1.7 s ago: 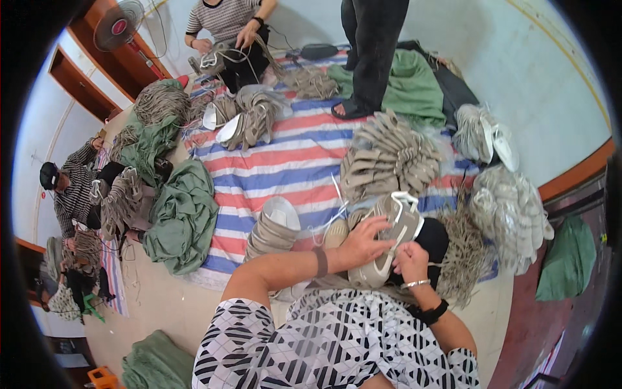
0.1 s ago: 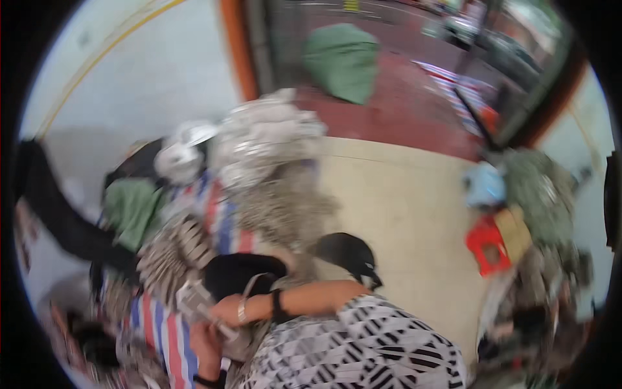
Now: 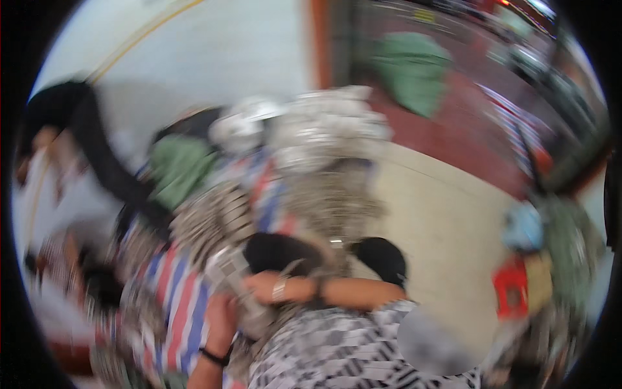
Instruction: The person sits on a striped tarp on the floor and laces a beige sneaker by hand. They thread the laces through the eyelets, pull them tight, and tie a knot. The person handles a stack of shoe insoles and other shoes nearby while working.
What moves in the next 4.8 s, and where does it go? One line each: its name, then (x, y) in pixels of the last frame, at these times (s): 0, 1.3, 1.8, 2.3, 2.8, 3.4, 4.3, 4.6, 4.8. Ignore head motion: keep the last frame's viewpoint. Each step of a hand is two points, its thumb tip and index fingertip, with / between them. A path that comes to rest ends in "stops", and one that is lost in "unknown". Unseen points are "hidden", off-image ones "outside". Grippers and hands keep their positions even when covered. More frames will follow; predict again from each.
beige shoelace: (284, 274) (225, 315) (251, 302) (259, 291) (268, 293) (271, 293) (256, 290) (261, 290) (264, 298)
left hand: (233, 304)/(230, 301) outside unknown
right hand: (255, 295)/(250, 290) (420, 109)/(412, 103) (395, 197)/(394, 197) (318, 211)/(315, 210) (273, 288)/(276, 289) (270, 284)/(273, 288) (273, 288)/(263, 285) (263, 287)/(262, 285) (262, 286)/(265, 285)

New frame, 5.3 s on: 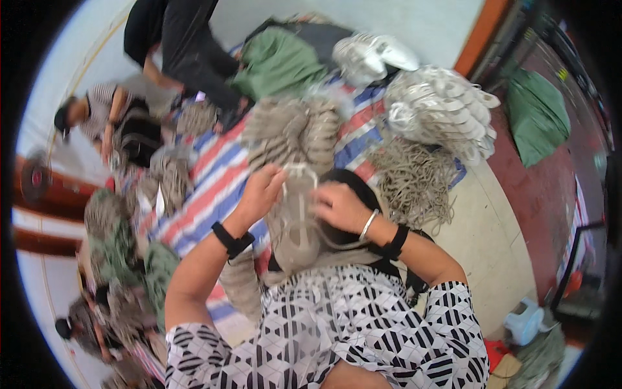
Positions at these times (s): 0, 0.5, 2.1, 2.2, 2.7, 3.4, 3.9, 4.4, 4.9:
beige shoelace: (311, 224) (327, 217) (301, 224) (300, 223) (308, 222) (304, 221) (302, 223) (294, 221) (305, 221)
left hand: (287, 174)/(286, 181) (293, 218)/(290, 215) (293, 227)/(291, 233) (293, 223)/(287, 226) (301, 223)/(297, 223) (296, 220)/(292, 210) (296, 228)/(294, 219) (292, 231)/(286, 223) (294, 228)/(296, 222)
right hand: (315, 209)/(314, 195) (493, 163)/(492, 157) (309, 216)/(299, 217) (309, 218)/(299, 217) (315, 216)/(308, 217) (308, 218)/(300, 214) (301, 218)/(301, 221) (295, 211)/(294, 217) (298, 217)/(309, 213)

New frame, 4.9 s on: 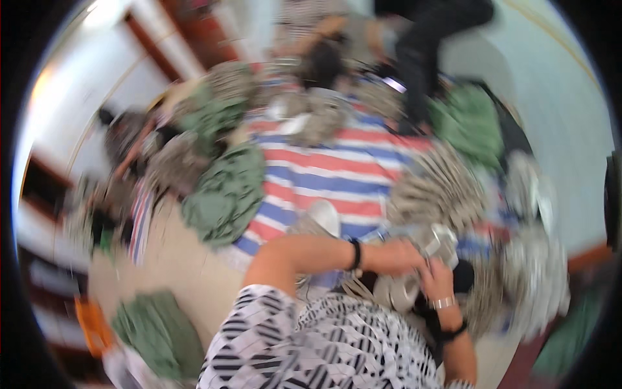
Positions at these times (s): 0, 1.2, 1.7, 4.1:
beige sneaker with white trim: (413, 267) (415, 271) (421, 274) (427, 275)
beige shoelace: (420, 272) (434, 268) (450, 265) (479, 289)
left hand: (408, 269)/(413, 266) (425, 273)/(426, 263) (427, 273)/(431, 266) (471, 284)/(462, 288)
right hand: (420, 265)/(427, 269) (433, 265)/(436, 262) (467, 248)/(468, 247) unknown

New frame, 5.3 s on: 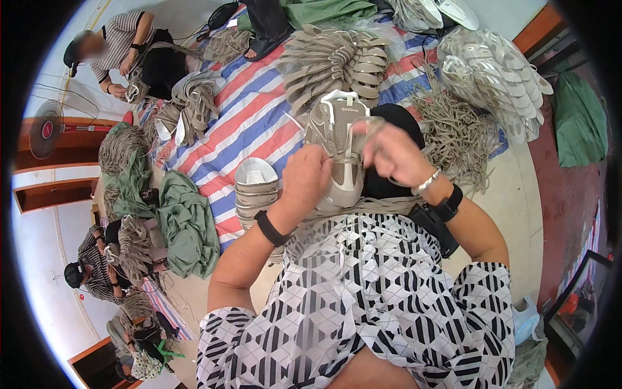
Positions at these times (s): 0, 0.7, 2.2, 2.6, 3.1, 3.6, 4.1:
beige shoelace: (345, 156) (340, 156) (352, 156) (359, 145) (349, 145) (352, 143) (348, 150)
left hand: (331, 164)/(325, 158) (316, 172)/(313, 164) (334, 160)/(334, 159) (350, 172)/(348, 162) (346, 174)/(331, 143) (334, 169)/(330, 150) (329, 157)/(331, 147)
right hand: (371, 141)/(357, 145) (357, 159)/(362, 158) (371, 166)/(374, 169) (382, 146)/(385, 150) (339, 38)/(349, 56) (359, 41)/(362, 60) (337, 87)/(360, 86)

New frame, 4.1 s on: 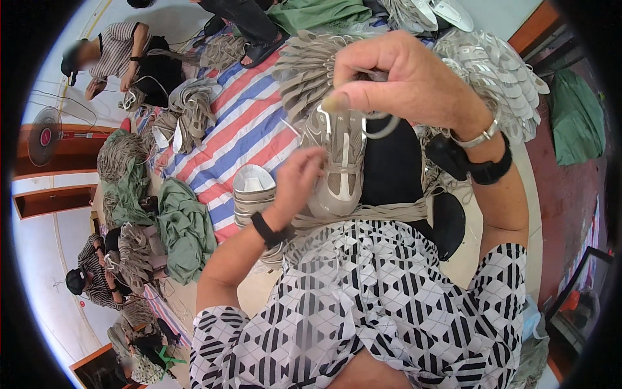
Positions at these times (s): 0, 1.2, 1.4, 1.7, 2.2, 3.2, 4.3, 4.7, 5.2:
beige shoelace: (344, 160) (339, 163) (339, 163) (343, 160) (342, 161) (352, 159) (347, 161) (358, 175) (362, 172)
left hand: (326, 166)/(328, 156) (112, 220)/(111, 219) (190, 157)/(192, 152) (317, 141)/(316, 143) (314, 158)/(317, 164) (322, 157)/(330, 142) (348, 125)/(345, 136) (357, 157)/(358, 155) (355, 161)/(356, 157)
right hand: (332, 101)/(355, 98) (495, 202)/(497, 208) (462, 149)/(462, 148) (368, 124)/(362, 106) (392, 118)/(389, 107) (381, 130)/(380, 127) (366, 163)/(371, 162) (364, 162)/(368, 161) (365, 159)/(368, 149)

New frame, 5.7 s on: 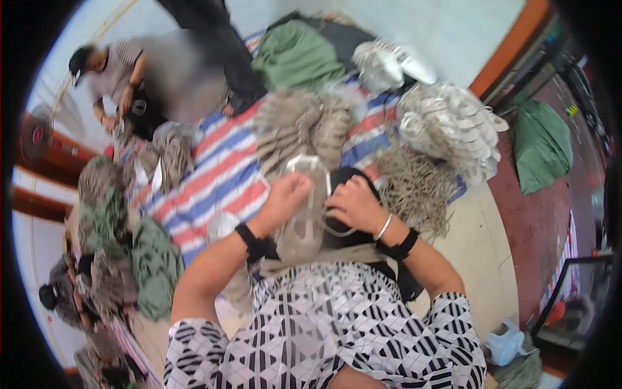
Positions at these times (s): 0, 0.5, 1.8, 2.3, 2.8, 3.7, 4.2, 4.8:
beige shoelace: (327, 219) (303, 211) (305, 208) (320, 203) (311, 204) (312, 202) (309, 203) (306, 206)
left hand: (309, 185)/(307, 190) (243, 151)/(245, 151) (105, 196)/(103, 189) (305, 195)/(314, 181) (270, 203)/(278, 184) (286, 192)/(292, 182) (285, 213)/(282, 203) (283, 195)/(285, 191)
right hand: (330, 217)/(330, 207) (341, 193)/(338, 198) (503, 190)/(500, 189) (340, 208)/(339, 195) (348, 248)/(341, 244) (343, 195)/(347, 193) (387, 180)/(388, 179) (328, 228)/(332, 226)

